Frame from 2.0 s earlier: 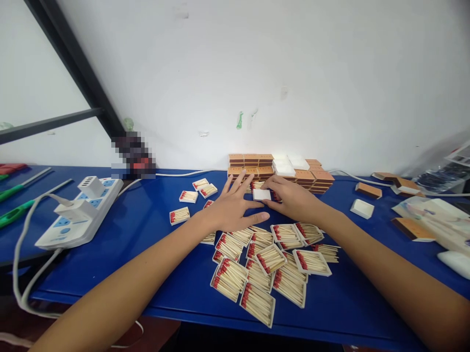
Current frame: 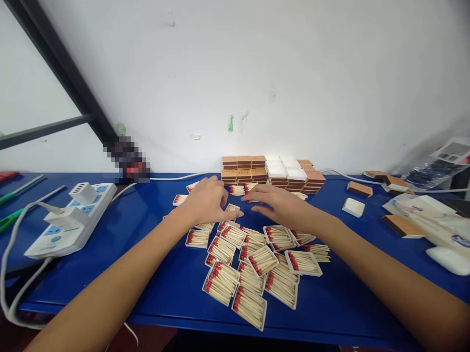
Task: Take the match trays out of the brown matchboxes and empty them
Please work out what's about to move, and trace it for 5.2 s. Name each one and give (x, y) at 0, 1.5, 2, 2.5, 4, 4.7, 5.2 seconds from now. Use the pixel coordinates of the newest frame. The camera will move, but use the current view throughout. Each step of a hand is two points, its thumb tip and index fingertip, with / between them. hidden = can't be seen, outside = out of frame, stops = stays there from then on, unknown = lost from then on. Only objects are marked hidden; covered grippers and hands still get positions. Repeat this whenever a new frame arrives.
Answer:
white match tray: (232, 208) (234, 195) (236, 194) (238, 189) (305, 161) stops
white match tray: (317, 225) (317, 225) (317, 225) (317, 225) (317, 225) (317, 225) (308, 212)
left hand: (240, 212)/(220, 210) (229, 195)/(234, 185) (227, 192)/(228, 190) (232, 205)/(227, 213) (232, 205)/(230, 209) stops
right hand: (253, 207)/(240, 205) (239, 192)/(238, 191) (239, 199)/(236, 193) (241, 194)/(240, 189) (311, 163)/(304, 160) unknown

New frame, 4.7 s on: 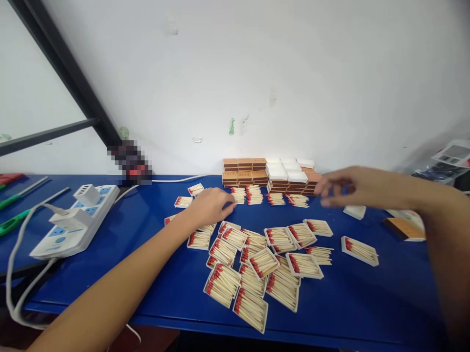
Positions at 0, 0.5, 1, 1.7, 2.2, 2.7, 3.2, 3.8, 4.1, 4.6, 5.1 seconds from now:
white match tray: (319, 227) (308, 213) (297, 200) (301, 211) stops

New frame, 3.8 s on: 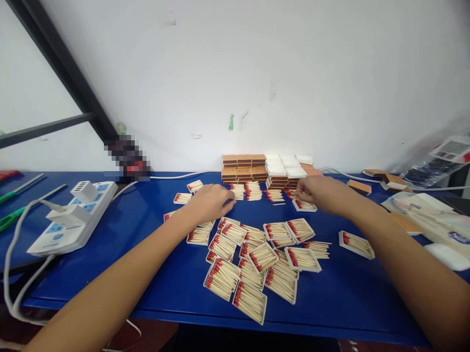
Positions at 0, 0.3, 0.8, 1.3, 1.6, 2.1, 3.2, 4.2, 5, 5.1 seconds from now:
white match tray: (304, 204) (304, 204) (304, 204) (304, 204) (304, 204) (304, 204) (301, 204) (302, 198) stops
right hand: (298, 194)/(302, 198) (300, 191)/(303, 196) (300, 197)/(305, 198) (308, 198)/(307, 198) (302, 190)/(306, 194) (300, 197)/(305, 196) (303, 212)/(298, 202) (302, 202)/(302, 196) (306, 204)/(299, 197) (306, 203)/(302, 195)

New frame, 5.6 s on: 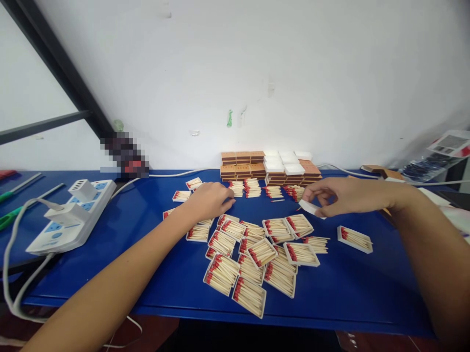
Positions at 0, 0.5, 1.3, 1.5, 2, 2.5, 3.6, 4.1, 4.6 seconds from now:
white match tray: (311, 208) (302, 207) (302, 205) (307, 207) (313, 208) (323, 202) (321, 205) (312, 205) (317, 180)
right hand: (313, 215)/(306, 208) (304, 212)/(297, 204) (304, 212)/(297, 202) (308, 212)/(302, 203) (317, 215)/(308, 208) (321, 207)/(320, 203) (321, 210)/(314, 205) (313, 209)/(306, 203) (315, 187)/(322, 183)

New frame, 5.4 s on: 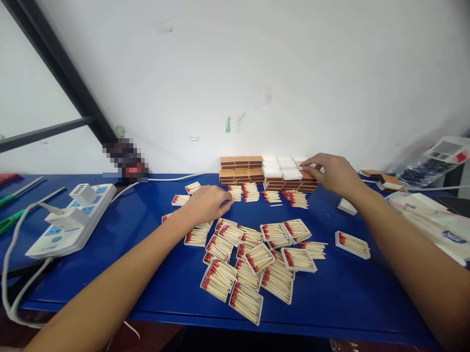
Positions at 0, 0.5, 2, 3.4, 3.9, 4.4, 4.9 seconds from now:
white match tray: (297, 231) (297, 231) (280, 212) (275, 200) (277, 198) (283, 214) (284, 212)
right hand: (303, 167)/(300, 168) (305, 233)/(288, 214) (277, 220)/(273, 204) (276, 205)/(273, 197) (274, 205)/(274, 197) (282, 219)/(280, 211) (283, 218)/(282, 209)

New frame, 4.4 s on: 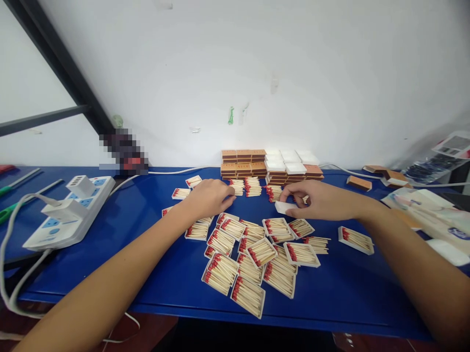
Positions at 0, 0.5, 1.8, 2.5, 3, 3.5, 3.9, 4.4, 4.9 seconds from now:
white match tray: (286, 208) (287, 206) hidden (318, 169) (312, 167) (316, 164) stops
white match tray: (278, 230) (278, 230) (278, 230) (278, 230) (278, 230) (278, 230) (276, 227) (257, 203) (259, 203)
left hand: (233, 197)/(226, 203) (232, 197)/(226, 202) (232, 198)/(227, 201) (236, 196)/(233, 200) (279, 172)/(261, 175) (274, 172)/(259, 176) (241, 197)/(235, 201) (234, 196)/(233, 197) (233, 195)/(229, 197)

